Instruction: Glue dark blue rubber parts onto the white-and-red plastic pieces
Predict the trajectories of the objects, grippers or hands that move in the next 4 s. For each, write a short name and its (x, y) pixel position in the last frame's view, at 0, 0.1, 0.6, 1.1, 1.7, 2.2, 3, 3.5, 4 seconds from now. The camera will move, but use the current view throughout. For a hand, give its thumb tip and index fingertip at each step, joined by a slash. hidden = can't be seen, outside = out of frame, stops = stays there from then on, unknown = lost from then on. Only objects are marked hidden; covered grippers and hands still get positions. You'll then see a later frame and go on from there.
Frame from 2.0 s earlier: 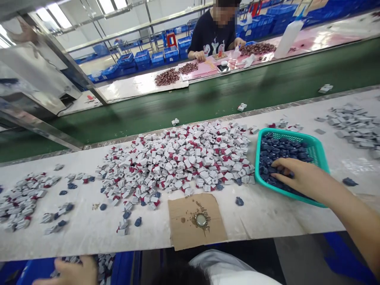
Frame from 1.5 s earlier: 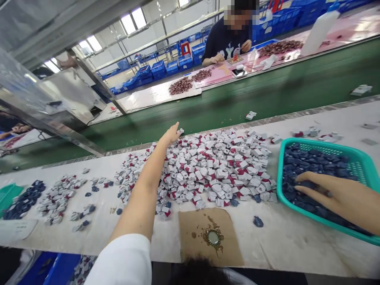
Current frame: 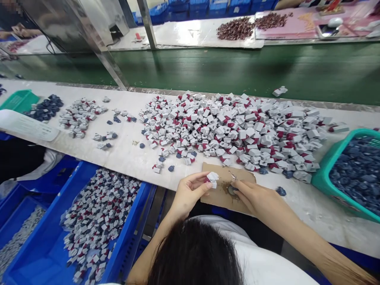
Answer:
white-and-red plastic piece: (212, 179) (213, 179) (223, 185) (227, 188) (189, 170) hidden hidden hidden hidden
dark blue rubber part: (234, 188) (233, 189) (238, 189) (236, 192) (190, 176) hidden hidden hidden hidden
white-and-red plastic piece: (280, 91) (280, 91) (280, 91) (280, 91) (280, 91) (280, 91) (229, 83) (244, 57) (221, 169)
dark blue rubber part: hidden hidden hidden hidden hidden hidden (258, 194) (253, 186) (247, 177)
left hand: (214, 184)/(211, 173) (218, 185)/(214, 175) (232, 192)/(221, 181) (235, 197)/(227, 188) (184, 160)/(187, 177) unknown
right hand: (240, 192)/(237, 195) (239, 192)/(238, 196) (240, 194)/(237, 191) (237, 194)/(232, 191) (318, 188)/(316, 175) (339, 175)/(335, 170) (259, 194)/(258, 199) (236, 190)/(230, 193) (254, 176)/(246, 176)

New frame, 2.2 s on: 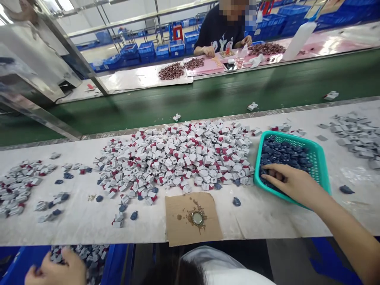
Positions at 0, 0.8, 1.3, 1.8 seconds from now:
white-and-red plastic piece: (176, 117) (170, 119) (162, 107) (170, 209)
dark blue rubber part: hidden (211, 219) (200, 217) (185, 214)
right hand: (266, 174)/(264, 170) (212, 219)/(212, 225) (201, 217)/(196, 222) (188, 213)/(187, 212)

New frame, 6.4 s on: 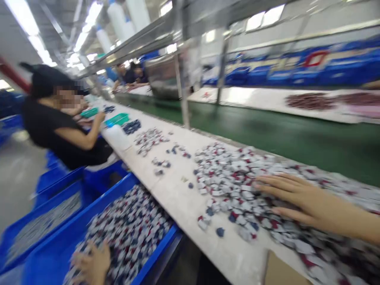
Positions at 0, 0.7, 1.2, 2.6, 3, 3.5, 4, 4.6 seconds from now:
white-and-red plastic piece: hidden outside hidden (273, 250) outside outside outside outside
left hand: (115, 231)/(95, 227) (372, 263)/outside outside (281, 258)/(268, 249) outside/(289, 271) outside/(290, 274) outside outside
right hand: (274, 209)/(255, 189) outside outside outside outside outside outside outside

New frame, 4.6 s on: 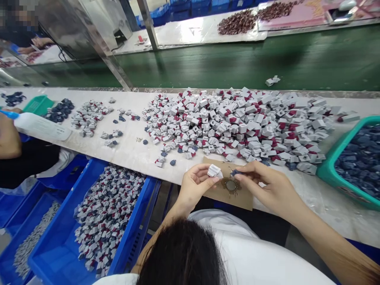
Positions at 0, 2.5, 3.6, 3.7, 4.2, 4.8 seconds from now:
white-and-red plastic piece: (273, 81) (254, 58) (193, 172) (199, 176) (210, 174) (220, 180)
dark blue rubber part: hidden (376, 187) (237, 183) (235, 184) (231, 184) (232, 182)
left hand: (221, 177)/(213, 169) (248, 65)/(241, 64) (195, 169)/(192, 165) (201, 172)/(200, 168) (215, 179)/(211, 169) (229, 187)/(218, 179)
right hand: (237, 177)/(235, 176) (368, 187)/(363, 179) (238, 184)/(234, 182) (235, 184)/(232, 183) (237, 187)/(231, 186) (232, 185)/(229, 185)

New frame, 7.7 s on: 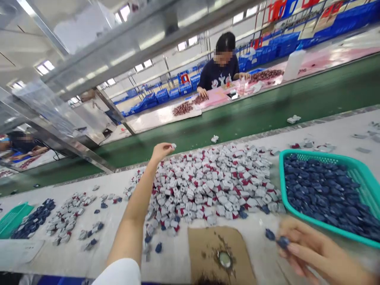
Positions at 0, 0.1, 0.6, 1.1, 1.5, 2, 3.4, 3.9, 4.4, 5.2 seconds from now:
white-and-red plastic piece: (172, 146) (170, 151) (174, 264) (181, 267) (186, 270) (190, 269) hidden hidden hidden hidden
dark blue rubber part: hidden (260, 251) (227, 260) (220, 259) (212, 260) (212, 261) hidden hidden hidden hidden
white-and-red plastic piece: (215, 139) (215, 139) (215, 139) (215, 139) (215, 139) (215, 139) (215, 139) (167, 149) (154, 184) (208, 240)
left hand: (174, 145)/(173, 145) (172, 156)/(170, 154) (189, 261)/(188, 252) (201, 267)/(196, 256) (207, 272)/(200, 259) (215, 273)/(206, 261) (148, 172)/(144, 165) (170, 146)/(167, 144) (153, 188)/(154, 182) (187, 256)/(188, 240)

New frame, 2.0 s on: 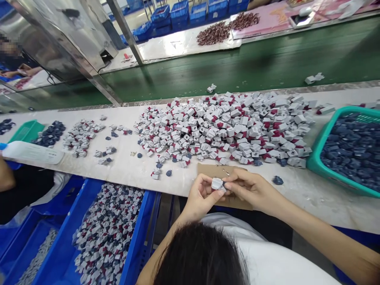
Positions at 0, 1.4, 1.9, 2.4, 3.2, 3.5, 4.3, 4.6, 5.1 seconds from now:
white-and-red plastic piece: (211, 88) (211, 88) (195, 59) (186, 93) (198, 176) (201, 177) (198, 174) (211, 177) (218, 179)
dark blue rubber part: hidden hidden hidden hidden (236, 185) (227, 186) (227, 178) (228, 173) (227, 179)
left hand: (228, 193)/(217, 185) (163, 104)/(157, 96) (190, 80)/(186, 78) (170, 120)/(170, 115) (200, 179)/(199, 170) (203, 181)/(202, 171) (203, 179)/(197, 174) (217, 182)/(208, 176) (224, 185)/(217, 178)

